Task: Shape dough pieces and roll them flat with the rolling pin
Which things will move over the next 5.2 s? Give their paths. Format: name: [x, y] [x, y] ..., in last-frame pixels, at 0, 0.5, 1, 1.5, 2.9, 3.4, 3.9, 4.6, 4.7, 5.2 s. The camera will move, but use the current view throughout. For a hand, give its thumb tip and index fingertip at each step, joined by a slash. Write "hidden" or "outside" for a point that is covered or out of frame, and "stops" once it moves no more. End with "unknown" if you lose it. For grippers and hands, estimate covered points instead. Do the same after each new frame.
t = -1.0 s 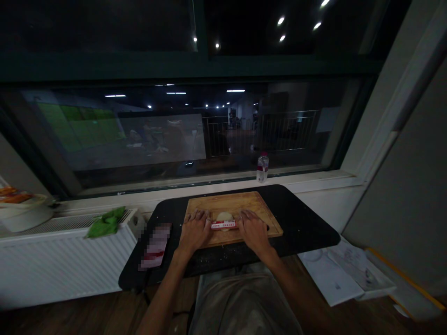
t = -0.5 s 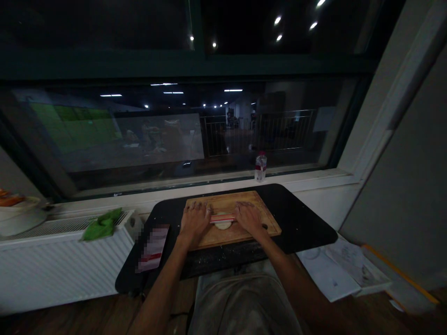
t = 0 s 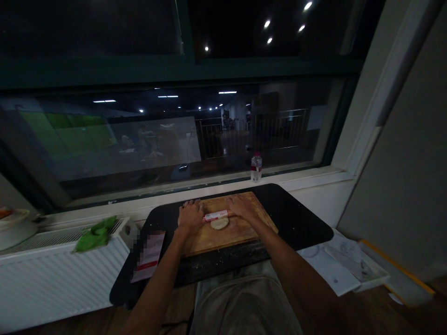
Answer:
rolling pin with red and white label: [217, 215] [216, 215] [217, 218] [219, 221] [215, 228] [218, 223] [218, 218] [220, 218] stops
right hand: [228, 200]/[228, 201] [227, 199]/[228, 199] [230, 204]/[228, 201] [234, 212]/[234, 212] [228, 237]/[227, 223] [231, 210]/[231, 209] [225, 198]/[225, 200] [228, 201]/[221, 197] [228, 201]/[221, 198] [234, 202]/[227, 200]

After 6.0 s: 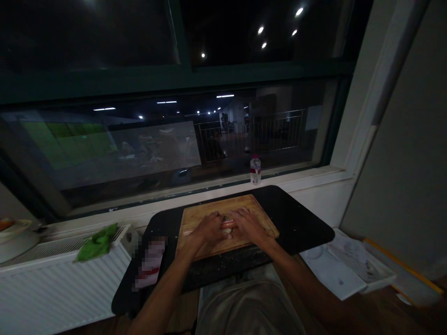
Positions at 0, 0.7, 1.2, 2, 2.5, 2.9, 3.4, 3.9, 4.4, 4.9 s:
left hand: [228, 237]/[225, 223] [219, 228]/[219, 223] [208, 224]/[211, 217] [208, 226]/[209, 217] [207, 229]/[210, 219] [205, 226]/[207, 220] [207, 226]/[209, 219] [211, 223]/[211, 215] [220, 235]/[214, 218] [221, 234]/[215, 221]
right hand: [234, 220]/[228, 213] [227, 223]/[223, 218] [229, 212]/[225, 206] [234, 214]/[230, 211] [237, 219]/[235, 216] [236, 221]/[235, 217] [234, 213]/[234, 214] [223, 221]/[223, 211] [224, 233]/[222, 214] [225, 234]/[222, 217]

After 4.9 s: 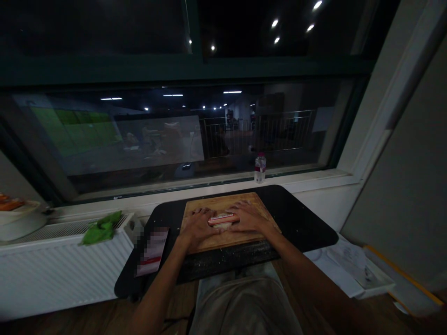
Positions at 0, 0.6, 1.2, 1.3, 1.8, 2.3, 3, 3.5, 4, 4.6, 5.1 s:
left hand: [222, 229]/[217, 215] [222, 229]/[217, 215] [223, 225]/[219, 216] [224, 226]/[218, 216] [224, 227]/[219, 217] [215, 216]/[217, 215] [216, 223]/[217, 217] [214, 220]/[216, 212] [214, 214]/[215, 208] [221, 232]/[220, 212] [224, 228]/[219, 214]
right hand: [227, 229]/[224, 212] [226, 230]/[226, 214] [226, 223]/[226, 213] [226, 225]/[226, 214] [225, 226]/[228, 216] [231, 211]/[231, 213] [233, 220]/[230, 215] [232, 215]/[230, 211] [228, 205]/[228, 204] [226, 231]/[222, 210] [224, 228]/[223, 211]

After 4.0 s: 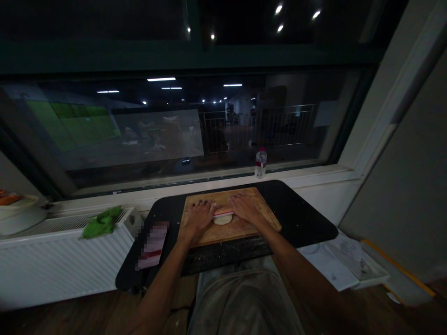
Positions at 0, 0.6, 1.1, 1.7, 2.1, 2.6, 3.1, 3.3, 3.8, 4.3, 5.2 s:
left hand: [214, 209]/[216, 203] [221, 226]/[220, 206] [224, 222]/[220, 208] [225, 223]/[221, 208] [226, 222]/[221, 207] [224, 222]/[220, 210] [223, 217]/[221, 204] [218, 211]/[219, 204] [216, 216]/[217, 208] [212, 211]/[215, 204] [212, 209]/[215, 202]
right hand: [228, 200]/[229, 199] [226, 225]/[222, 205] [225, 222]/[223, 206] [226, 223]/[223, 207] [226, 223]/[224, 207] [227, 224]/[224, 212] [225, 220]/[223, 206] [226, 212]/[223, 207] [230, 215]/[225, 210] [227, 206]/[226, 204] [228, 216]/[228, 208]

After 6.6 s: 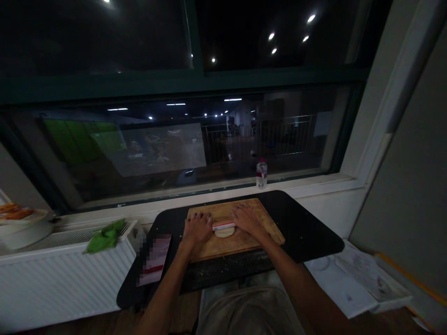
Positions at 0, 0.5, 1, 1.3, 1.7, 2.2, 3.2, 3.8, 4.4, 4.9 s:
left hand: [211, 226]/[213, 218] [210, 227]/[212, 219] [209, 224]/[212, 217] [210, 223]/[213, 216] [212, 218]/[212, 214] [211, 222]/[212, 216] [212, 219]/[212, 213] [211, 216]/[211, 210] [213, 227]/[212, 218] [211, 230]/[210, 221]
right hand: [231, 212]/[231, 210] [234, 219]/[235, 219] [233, 214]/[234, 215] [233, 213]/[233, 213] [233, 209]/[233, 208] [234, 214]/[234, 215] [233, 209]/[233, 210] [231, 202]/[233, 203] [236, 215]/[235, 215] [238, 223]/[237, 220]

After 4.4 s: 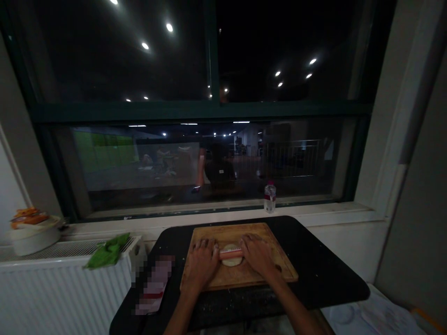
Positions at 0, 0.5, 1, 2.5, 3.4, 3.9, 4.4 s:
left hand: [217, 251]/[217, 240] [214, 254]/[214, 243] [214, 248]/[214, 239] [229, 262]/[223, 244] [234, 265]/[236, 239] [229, 268]/[235, 239] [216, 247]/[219, 240]
right hand: [242, 239]/[241, 239] [244, 249]/[242, 246] [241, 236]/[240, 237] [242, 241]/[238, 238] [243, 251]/[238, 244] [241, 250]/[236, 245] [243, 242]/[235, 237]

